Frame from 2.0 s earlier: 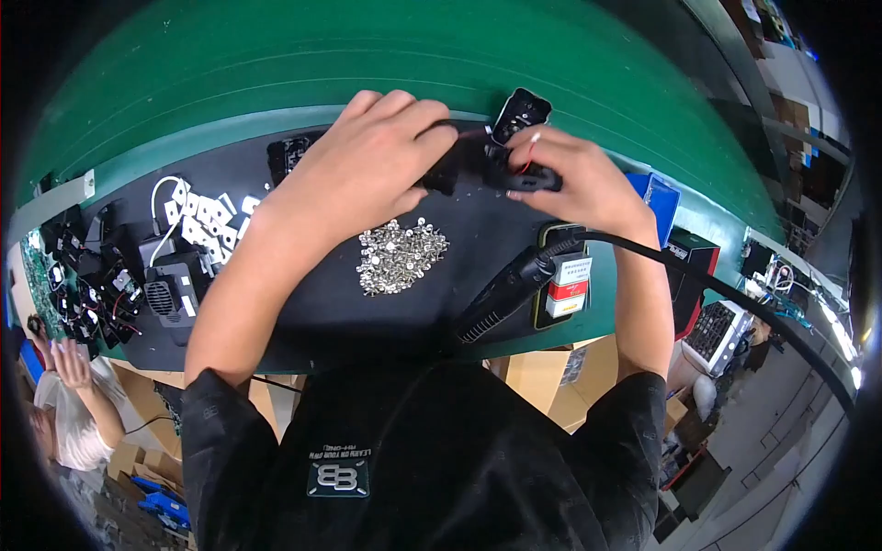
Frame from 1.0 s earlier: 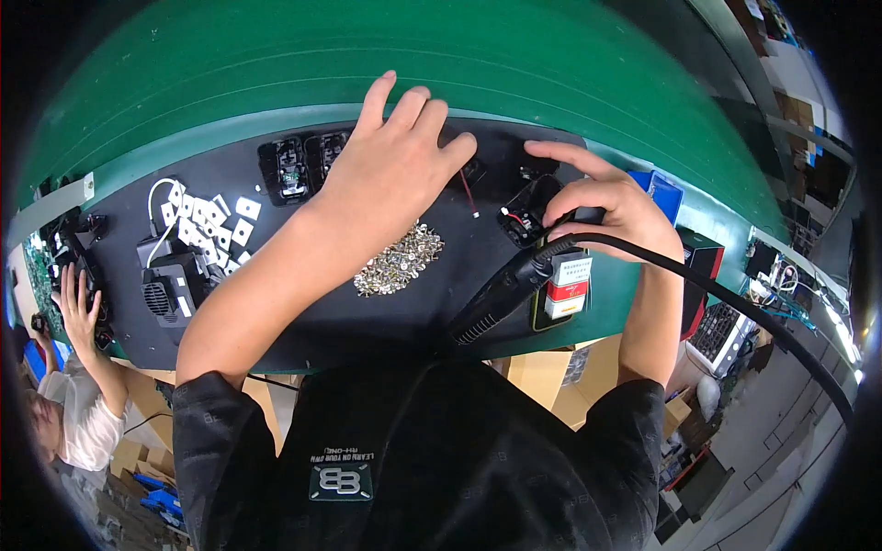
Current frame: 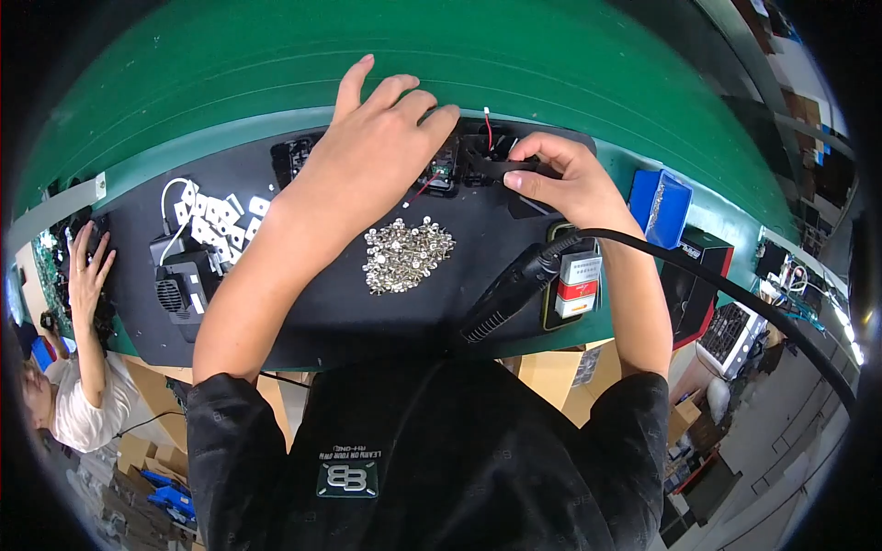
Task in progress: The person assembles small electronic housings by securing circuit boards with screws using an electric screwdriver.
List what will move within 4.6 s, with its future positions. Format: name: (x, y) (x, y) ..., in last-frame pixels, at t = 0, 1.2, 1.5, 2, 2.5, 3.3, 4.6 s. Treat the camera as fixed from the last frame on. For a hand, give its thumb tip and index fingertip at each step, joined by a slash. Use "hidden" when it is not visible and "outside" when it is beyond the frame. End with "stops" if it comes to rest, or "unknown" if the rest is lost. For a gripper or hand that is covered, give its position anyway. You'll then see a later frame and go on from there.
black housing with red wire: (438, 165) hidden hidden hidden (475, 155) stops
black housing with white rim: (493, 160) (535, 175) (529, 178) (524, 164) (517, 148) stops
black housing with white rim: (531, 197) (575, 164) (591, 167) (547, 147) (553, 155) stops
left hand: (410, 143)/(448, 108) (515, 193)/(564, 125) (502, 197)/(561, 150) (499, 170)/(531, 90) (443, 312)/(455, 301) (438, 278)/(449, 251) (406, 184)/(432, 166)
right hand: (506, 185)/(510, 171) (561, 169)/(566, 151) (566, 190)/(569, 142) (528, 138)/(536, 116) (595, 187)/(616, 161) (437, 419)/(436, 412) (423, 352)/(429, 362)

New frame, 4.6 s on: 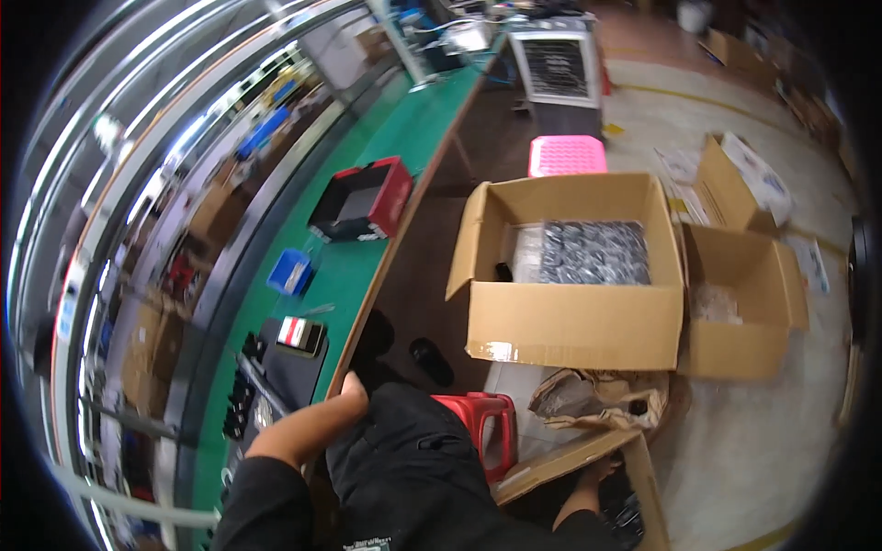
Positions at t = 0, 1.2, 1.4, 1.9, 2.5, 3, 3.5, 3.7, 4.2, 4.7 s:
black housing with red wire: hidden (667, 470) (347, 304) (257, 435) (261, 444) (272, 459) (274, 463) (273, 465) (280, 465) (280, 465)
black plastic housing: hidden hidden (365, 331) (268, 438) (252, 444) (268, 321) (285, 326) (283, 324) (289, 319) (282, 322)
black plastic housing: hidden hidden (328, 273) (258, 424) (241, 415) (265, 299) (276, 294) (280, 299) (290, 294) (291, 294)
black plastic housing: hidden hidden hidden (213, 425) (224, 414) (225, 365) (229, 324) (235, 326) (250, 322) (245, 318)
left hand: (345, 414)/(345, 395) (377, 459)/(385, 446) (274, 426)/(276, 385) (251, 430)/(249, 437) (253, 445)/(258, 439) (272, 457)/(265, 454) (276, 460)/(266, 460) (275, 462)/(264, 460) (277, 469)/(270, 465) (276, 470)/(270, 465)
right hand: (599, 453)/(622, 447) (662, 486)/(699, 466) (324, 286)/(350, 262) (276, 433)/(247, 438) (248, 431)/(231, 423) (272, 309)/(257, 307) (280, 312)/(269, 301) (284, 319)/(272, 308) (289, 310)/(285, 297) (284, 305)/(285, 296)

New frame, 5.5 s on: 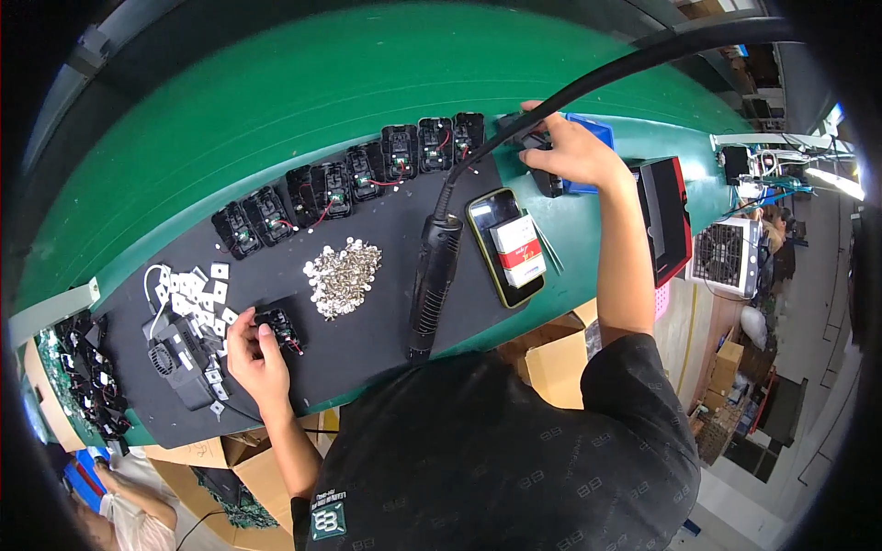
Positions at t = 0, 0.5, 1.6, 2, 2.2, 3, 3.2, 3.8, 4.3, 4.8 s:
black electric screwdriver: (434, 285) (434, 285) (434, 285) (434, 285) (434, 285) (434, 285) (434, 285) (434, 285) (434, 285) (420, 300)
black plastic housing: (515, 128) (509, 117) (559, 123) (557, 114) (549, 114) (541, 145) (529, 138) (539, 138) (529, 136) (529, 136)
black plastic housing: (544, 168) hidden (546, 166) (546, 166) (546, 166) (546, 166) (555, 160) (565, 149) (557, 148) (544, 142)
left hand: (261, 327)/(251, 310) (261, 329)/(251, 312) (260, 330)/(250, 312) (261, 329)/(254, 315) (261, 329)/(255, 315) (259, 328)/(254, 315) (259, 329)/(254, 315) (270, 316)/(259, 299) (253, 315)/(239, 302) (282, 321)/(259, 298)
right hand: (530, 156)/(530, 105) (545, 179)/(526, 147) (551, 138)/(546, 106) (552, 123)/(552, 101) (547, 120)/(558, 103) (546, 158)/(558, 132) (545, 144)/(556, 117) (564, 144)/(559, 125) (552, 153)/(549, 135) (446, 285)/(464, 223)

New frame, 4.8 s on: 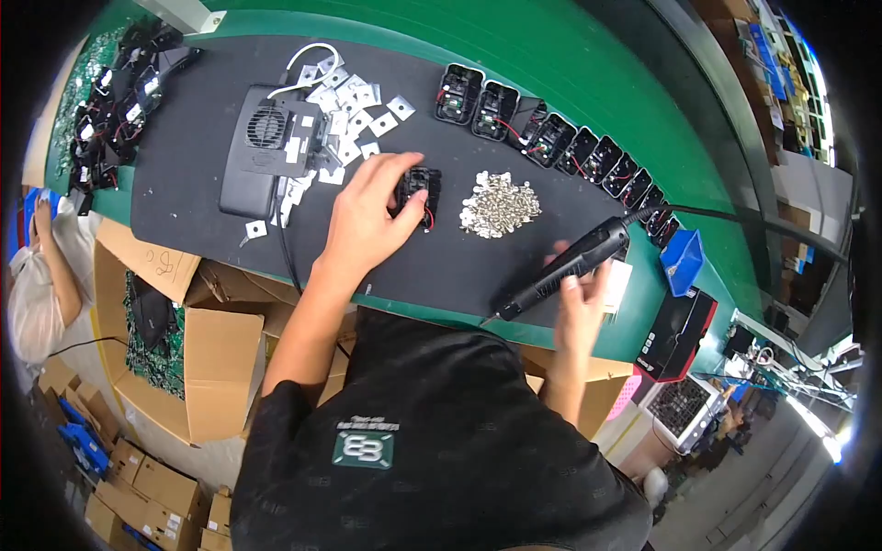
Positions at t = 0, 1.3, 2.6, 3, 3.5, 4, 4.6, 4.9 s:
black electric screwdriver: (565, 267) (630, 273) (642, 240) (639, 231) (643, 233) (651, 243) stops
black housing with red wire: (418, 194) (439, 222) (440, 220) (442, 224) (437, 227) (442, 226) (442, 228) (436, 223)
square metal plate: hidden (369, 153) (440, 221) (442, 223) (440, 226) (442, 225) (440, 225) (432, 221)
left hand: (413, 197)/(413, 162) (375, 200)/(383, 166) (432, 227)/(431, 214) (436, 228)/(442, 200) (429, 228)/(438, 201) (428, 225)/(436, 201) (432, 233)/(440, 200) (431, 230)/(441, 195)
right hand: (568, 271)/(596, 239) (621, 299)/(649, 234) (676, 286)/(702, 235) (670, 277)/(691, 224) (655, 241)/(680, 208) (682, 276)/(708, 232) (681, 282)/(703, 236) (678, 276)/(700, 229)

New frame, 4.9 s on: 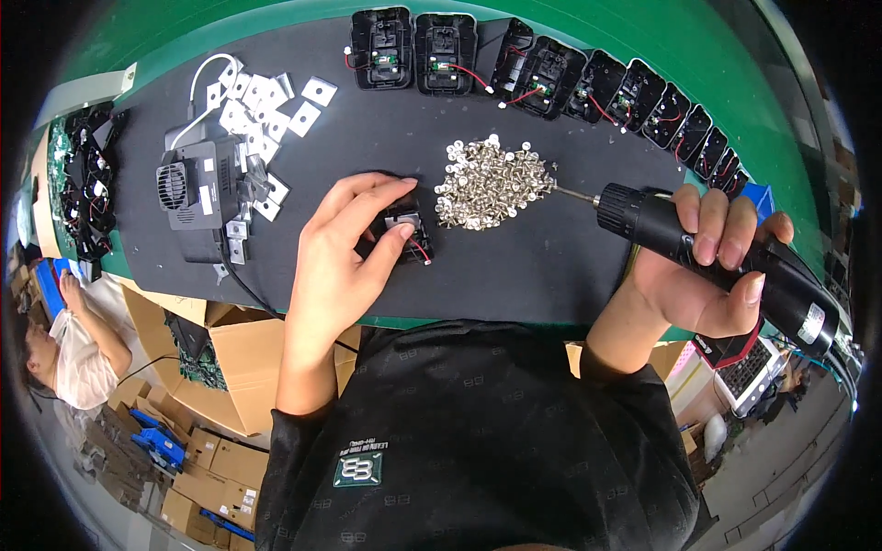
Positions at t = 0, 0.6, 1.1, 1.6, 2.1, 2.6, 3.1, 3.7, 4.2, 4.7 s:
black electric screwdriver: (714, 258) (716, 251) (725, 265) (721, 277) (693, 324) (644, 349) (562, 299) (518, 324) (697, 407) (693, 244)
black housing with red wire: (400, 230) (409, 231) (405, 227) (399, 221) (399, 221) (399, 221) (407, 235) (414, 230) (292, 256) (142, 215)
square metal plate: (402, 222) (410, 221) hidden hidden hidden (411, 219) (422, 219) (349, 225) (280, 234) (138, 212)
left hand: (404, 232)/(407, 185) (400, 224)/(413, 184) (489, 235)/(510, 194) (527, 240)/(531, 217) (502, 253)/(501, 234) (431, 283)/(394, 181) (435, 258)/(422, 184) (437, 256)/(423, 183) (310, 274)/(232, 208) (140, 226)/(106, 211)
right hand: (752, 308)/(791, 230) (747, 294)/(781, 215) (764, 326)/(796, 248) (768, 347)/(806, 261) (717, 418)/(789, 342) (662, 436)/(752, 362) (542, 361)/(652, 271) (451, 350)/(511, 319) (698, 467)/(796, 391) (647, 227)/(707, 168)

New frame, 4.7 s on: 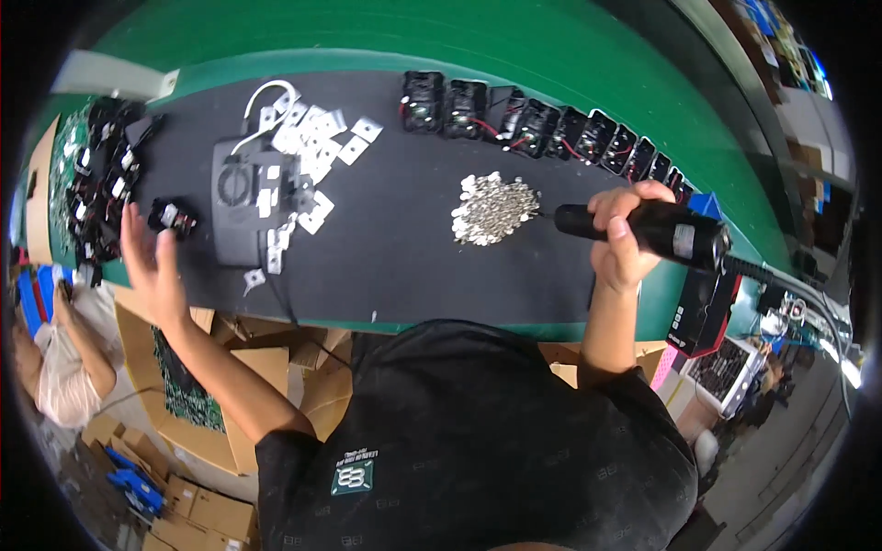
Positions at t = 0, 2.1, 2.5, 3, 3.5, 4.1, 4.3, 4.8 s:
black electric screwdriver: (644, 229) (647, 225) (614, 248) (606, 249) (595, 249) (533, 213) (528, 207) (521, 223)
black housing with circuit board: (422, 102) (408, 212) (405, 212) (405, 212) (405, 212) (415, 227) stops
square metal plate: hidden (406, 209) (404, 210) (404, 210) (404, 210) (414, 216) (414, 215) (273, 203)
left hand: (170, 228)/(135, 205) (401, 231)/(402, 185) (453, 261)/(451, 241) (448, 265)/(440, 251) (446, 263)/(435, 249) (425, 255)/(406, 189) stops
right hand: (611, 222)/(647, 179) (681, 264)/(703, 196) (675, 302)/(699, 211) (672, 306)/(700, 212) (655, 323)/(692, 216) (566, 276)/(583, 176) (545, 260)/(566, 177) (492, 268)/(534, 209)

